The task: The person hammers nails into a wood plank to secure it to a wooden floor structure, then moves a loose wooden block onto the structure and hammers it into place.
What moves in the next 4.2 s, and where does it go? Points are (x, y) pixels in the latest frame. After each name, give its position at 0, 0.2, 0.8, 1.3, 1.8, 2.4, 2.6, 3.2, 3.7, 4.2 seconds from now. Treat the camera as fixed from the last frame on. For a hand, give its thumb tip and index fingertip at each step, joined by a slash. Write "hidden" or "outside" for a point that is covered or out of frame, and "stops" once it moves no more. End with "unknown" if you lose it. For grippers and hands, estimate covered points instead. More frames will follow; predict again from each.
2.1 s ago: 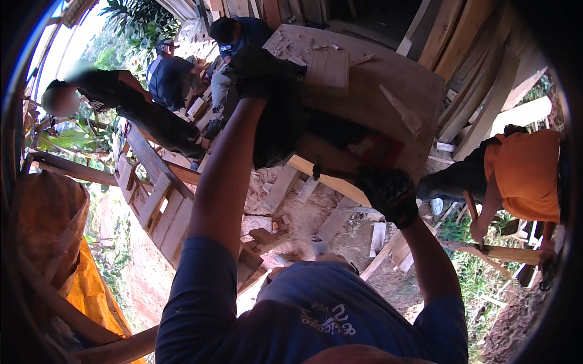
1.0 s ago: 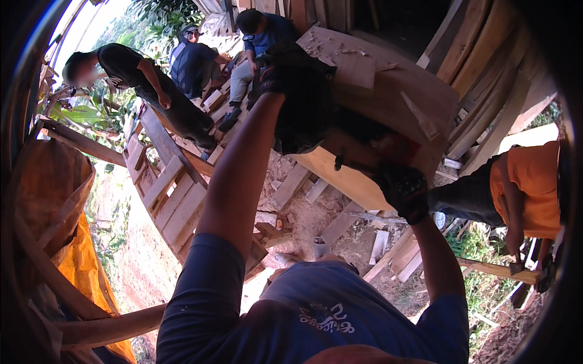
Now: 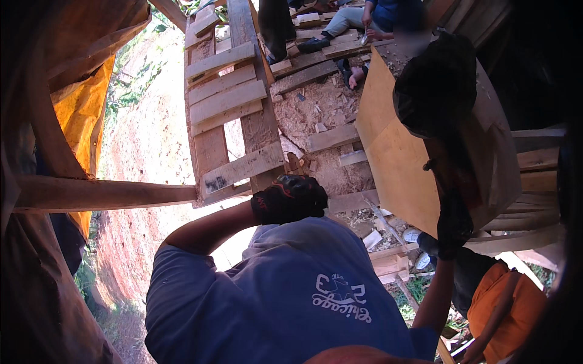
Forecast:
claw hammer with wooden handle: (438, 185) (443, 187) (451, 189) (436, 196) (249, 175) (242, 167) (245, 169) (239, 165) stops
left hand: (320, 213)/(322, 206) (292, 222)/(292, 218) (271, 232)/(282, 226) (244, 205)/(249, 202) (204, 190)/(209, 187) (209, 182)/(212, 178) (225, 169)/(227, 168) (272, 141)/(278, 141) (272, 139)/(279, 137) (276, 141)/(281, 140)
right hand: (444, 200)/(452, 193) (448, 202)/(456, 199) (454, 206)/(461, 203) (434, 213)/(442, 205) (262, 185)/(260, 157) (249, 180)/(254, 161) (249, 174)/(253, 169) (246, 180)/(248, 156) stops

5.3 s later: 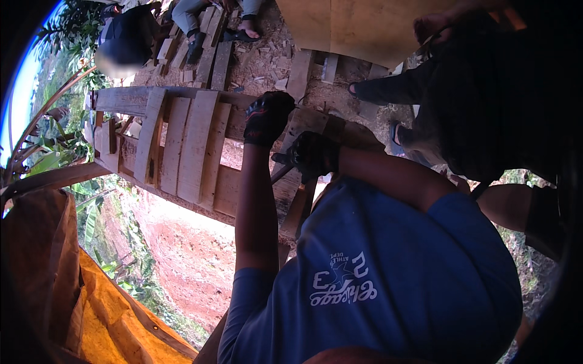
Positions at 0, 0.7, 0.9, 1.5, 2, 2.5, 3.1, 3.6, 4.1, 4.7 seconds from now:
claw hammer with wooden handle: (282, 172) (284, 170) (285, 169) (284, 170) (284, 170) (285, 168) (284, 170) (285, 168) (326, 184) (339, 111)
short wooden plank with a black stain: (290, 168) (290, 168) (290, 168) (290, 168) (290, 168) (290, 168) (290, 168) (291, 169) (295, 159) (276, 171)
left hand: (286, 107)/(289, 102) (293, 106)/(294, 100) (298, 103)/(300, 98) (291, 104)/(295, 99) (288, 105)/(294, 98) (295, 102)/(295, 99) (292, 105)/(292, 101) (305, 109)/(304, 105) (314, 110)/(311, 106) (316, 111)/(315, 108)
right hand: (305, 181)/(276, 155) (298, 165)/(294, 158) (305, 181)/(276, 154) (300, 175)/(282, 158) (294, 161)/(288, 162) (296, 163)/(293, 159) (302, 177)/(295, 162) (295, 155)/(287, 155) (346, 172)/(340, 162) (367, 136)/(357, 123)

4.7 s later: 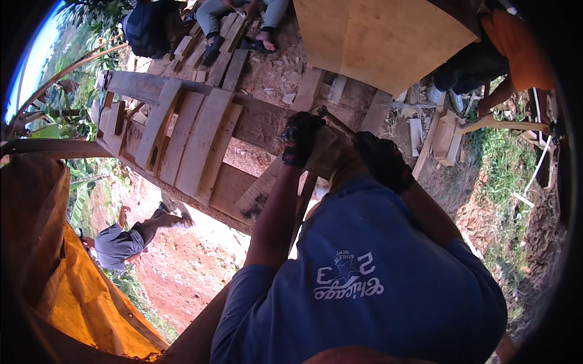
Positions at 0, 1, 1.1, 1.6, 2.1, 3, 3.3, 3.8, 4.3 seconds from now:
claw hammer with wooden handle: (342, 126) (342, 117) (335, 122) (357, 107) (316, 96) (306, 100) (310, 111) (295, 106) (322, 89)
left hand: (320, 124)/(319, 121) (323, 120)/(319, 119) (324, 118)/(318, 120) (325, 123)/(326, 118) (325, 119)/(324, 116) (318, 122)/(311, 107) (300, 126)/(294, 108) (299, 124)/(298, 110) (298, 120)/(298, 106)
right hand: (365, 151)/(357, 138) (355, 141)/(357, 136) (352, 146)/(353, 141) (356, 134)/(358, 128) (326, 120)/(325, 113) (325, 112)/(331, 110) (324, 118)/(331, 116) (314, 114)/(321, 111) (332, 112)/(335, 107)

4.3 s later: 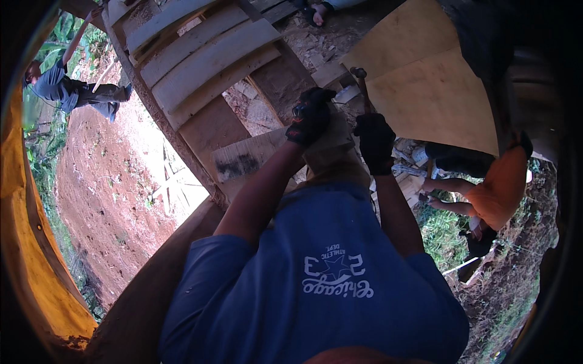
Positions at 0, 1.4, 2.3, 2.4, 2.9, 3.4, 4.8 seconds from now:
claw hammer with wooden handle: (365, 96) (360, 105) (372, 127) (371, 126) (366, 138) (368, 137) (360, 141)
short wooden plank with a black stain: (272, 150) (282, 146) (272, 144) (271, 144) (273, 140) stops
thin metal nails: (337, 103) (346, 104) (336, 102) (337, 102) (343, 130) (343, 105) (343, 104)
left hand: (322, 104)/(331, 92) (334, 116)/(336, 111) (326, 116)/(330, 111) (327, 118)/(331, 113) (335, 124)/(339, 121) (341, 123)/(344, 120) (348, 123)/(356, 117)
right hand: (360, 120)/(364, 117) (350, 123)/(338, 126) (354, 145)/(353, 145) (356, 147)/(355, 145) (368, 166)/(371, 160) (367, 166)/(371, 157) (363, 167)/(364, 160)

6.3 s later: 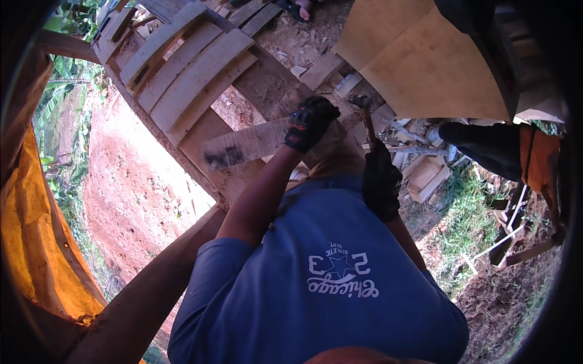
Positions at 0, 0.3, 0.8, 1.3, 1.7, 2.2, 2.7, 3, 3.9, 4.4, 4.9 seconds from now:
claw hammer with wooden handle: (369, 126) (375, 126) (355, 128) (355, 128) (363, 124) (364, 122) (362, 120) (379, 121) (360, 119) (349, 123) (340, 126)
left hand: (337, 115)/(335, 112) (336, 114)/(335, 113) (335, 113)/(333, 112) (335, 112)/(333, 112) (338, 114)/(334, 113) (335, 111)/(329, 110) (336, 111)/(330, 109) (335, 112)/(330, 110) (306, 121)/(310, 117) (302, 121)/(308, 113) (311, 109)/(317, 104)
right hand: (369, 156)/(373, 136) (370, 157)/(374, 139) (366, 158)/(370, 141) (365, 156)/(369, 149) (365, 155)/(368, 148) (365, 156)/(366, 149) (360, 156)/(363, 146) (368, 152)/(372, 143) (357, 139)/(353, 144) (344, 150)/(344, 140) (337, 153)/(335, 142)

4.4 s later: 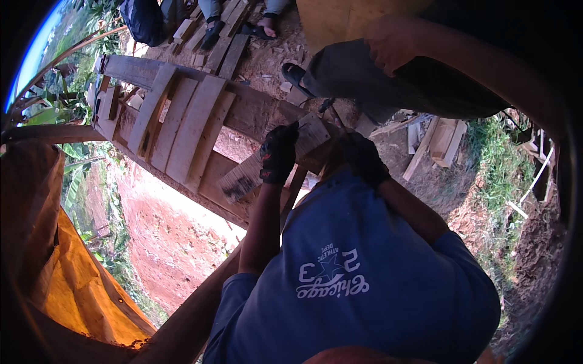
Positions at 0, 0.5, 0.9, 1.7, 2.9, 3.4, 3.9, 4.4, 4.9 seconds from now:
claw hammer with wooden handle: (337, 119) (332, 124) (331, 125) (332, 127) (325, 104) (323, 105) stops
short wooden plank with a black stain: (261, 167) (264, 164) (264, 163) (263, 162) (274, 157) (263, 165) stops
left hand: (293, 135)/(296, 126) (296, 121)/(300, 114) (299, 122)/(307, 114) (296, 120)/(304, 113) (305, 117)/(316, 108) (310, 115)/(312, 106) (317, 116)/(320, 106) (303, 121)/(302, 115) (300, 120)/(298, 113)
right hand: (342, 146)/(339, 136) (338, 151)/(333, 141) (338, 152)/(335, 145) (337, 151)/(335, 145) (322, 131)/(322, 123) (318, 131)/(323, 125) (321, 126)/(324, 122) (319, 128)/(321, 126) (318, 129)/(322, 126)

